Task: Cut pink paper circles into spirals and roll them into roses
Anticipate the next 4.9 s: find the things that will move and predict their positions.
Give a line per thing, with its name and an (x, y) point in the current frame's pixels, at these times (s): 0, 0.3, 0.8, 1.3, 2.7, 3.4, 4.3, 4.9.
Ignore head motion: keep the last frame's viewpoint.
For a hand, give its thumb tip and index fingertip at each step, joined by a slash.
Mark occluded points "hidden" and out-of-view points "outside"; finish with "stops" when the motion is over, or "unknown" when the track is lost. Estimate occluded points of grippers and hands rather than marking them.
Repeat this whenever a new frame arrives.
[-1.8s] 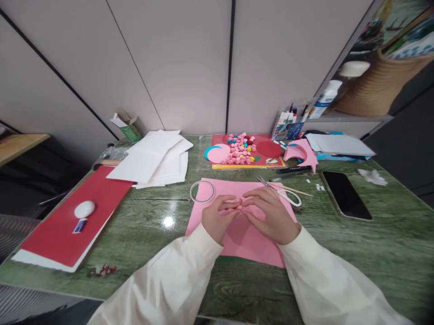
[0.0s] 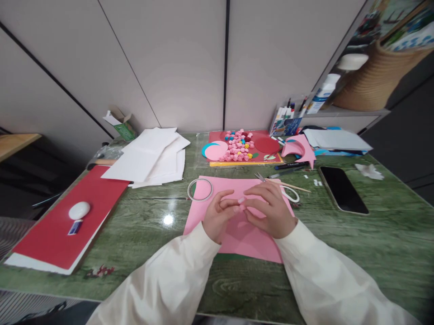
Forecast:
left hand: (241, 209)/(232, 192) (243, 210)/(234, 194) (243, 213)/(235, 196) (243, 211)/(235, 198) (245, 212)/(238, 202) (245, 212)/(238, 205) stops

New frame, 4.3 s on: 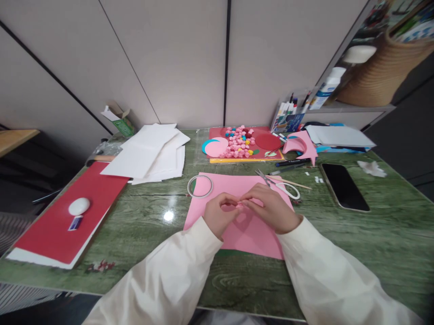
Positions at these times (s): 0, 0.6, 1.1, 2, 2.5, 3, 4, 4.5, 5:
small white piece of tape with backing: (239, 203) hidden hidden hidden (276, 170) (312, 175) hidden hidden hidden
left hand: (242, 208)/(239, 203) (241, 209)/(240, 204) (241, 210)/(240, 204) (242, 210)/(239, 200) (242, 212)/(239, 198) (242, 211)/(239, 198) (241, 207)/(233, 193) stops
right hand: (244, 203)/(241, 203) (244, 202)/(242, 205) (243, 204)/(242, 205) (244, 202)/(244, 204) (282, 172)/(279, 172) (319, 173)/(317, 173) (244, 209)/(243, 212) stops

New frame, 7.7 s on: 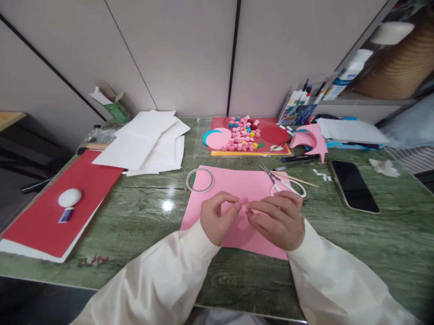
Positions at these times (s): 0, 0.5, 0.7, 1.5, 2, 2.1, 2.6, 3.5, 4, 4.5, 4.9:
small pink paper rose: (244, 204) (244, 205) (244, 204) (244, 201) (244, 202) (244, 202) (243, 200) (240, 197) (238, 195) (237, 194) (235, 193)
left hand: (241, 204)/(243, 203) (239, 205)/(244, 203) (238, 205)/(244, 204) (242, 206)/(244, 203) (245, 208)/(243, 204) (245, 208)/(242, 205) (245, 204)/(242, 204) (241, 199)/(235, 193) (237, 196)/(231, 191) (236, 194)/(229, 190) (234, 193)/(229, 189)
right hand: (250, 213)/(253, 221) (249, 210)/(252, 217) (248, 207)/(251, 215) (249, 203)/(254, 201) (250, 206)/(254, 199) (249, 206)/(253, 197) (246, 201)/(247, 191) (249, 194)/(253, 188) (298, 179)/(295, 183) unknown

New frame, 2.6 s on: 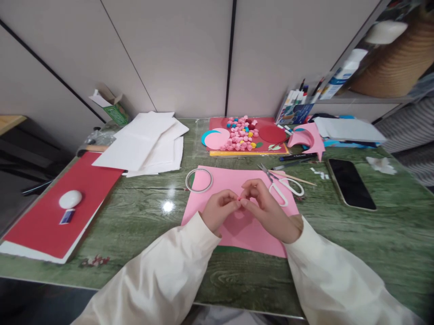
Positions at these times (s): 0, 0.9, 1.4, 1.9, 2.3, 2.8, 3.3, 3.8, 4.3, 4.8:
small pink paper rose: (241, 199) (238, 196) (236, 194) (235, 193) (233, 193) (234, 194) (235, 194) (244, 203) (237, 195) (243, 201)
pointed wooden stick: (294, 178) (294, 178) (294, 178) (284, 184) hidden (255, 207) (254, 220) (267, 238) (257, 231) (268, 244)
left hand: (243, 202)/(240, 203) (239, 198)/(233, 192) (235, 195)/(229, 190) (234, 194)/(228, 189) (232, 193)/(227, 189) (234, 194)/(228, 188) (236, 195)/(229, 191) (244, 204)/(237, 198) (237, 197)/(231, 193) (245, 203)/(236, 197)
right hand: (244, 200)/(244, 190) (247, 193)/(251, 187) (295, 178)/(293, 181) unknown

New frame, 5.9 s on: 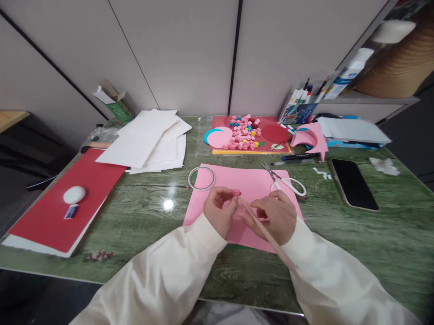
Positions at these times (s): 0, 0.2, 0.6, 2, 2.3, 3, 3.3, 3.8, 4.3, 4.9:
pointed wooden stick: (269, 237) (267, 232) (284, 206) (268, 199) (263, 207) (260, 211) (260, 211) (263, 206) (260, 208) (261, 211)
left hand: (238, 197)/(231, 193) (234, 192)/(227, 190) (243, 197)/(234, 191) (243, 197)/(238, 192) (244, 199)/(239, 192) (244, 203)/(232, 195) (245, 201)/(234, 196) (237, 193)/(242, 189) (247, 199)/(247, 190) (250, 204)/(242, 193)
right hand: (242, 212)/(254, 215) (249, 208)/(243, 207) (266, 193)/(259, 183) (247, 193)/(246, 186) (242, 199)/(242, 187) (242, 198)/(240, 193) (243, 197)/(240, 192) (244, 194)/(241, 188) (242, 199)/(237, 190) (242, 202)/(237, 194)

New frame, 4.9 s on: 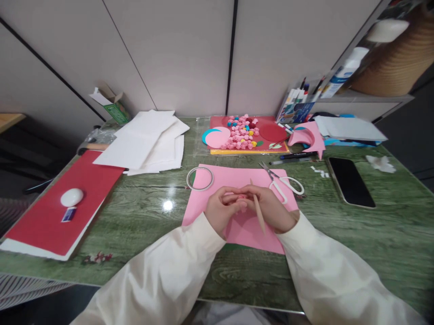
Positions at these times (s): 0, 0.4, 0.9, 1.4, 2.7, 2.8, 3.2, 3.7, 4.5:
pointed wooden stick: (258, 210) (260, 208) (264, 202) (256, 210) (300, 209) (297, 212) (284, 207) (281, 212) (280, 220)
left hand: (248, 203)/(240, 192) (237, 194)/(240, 192) (242, 198)/(242, 191) (240, 199)/(237, 192) (237, 194)/(236, 186) stops
right hand: (240, 202)/(235, 194) (240, 197)/(237, 189) (244, 192)/(240, 189) (241, 198)/(235, 189) (271, 183)/(259, 190) (264, 189)/(258, 194) (254, 194)/(258, 201) (251, 196)/(256, 204) (252, 199)/(256, 207)

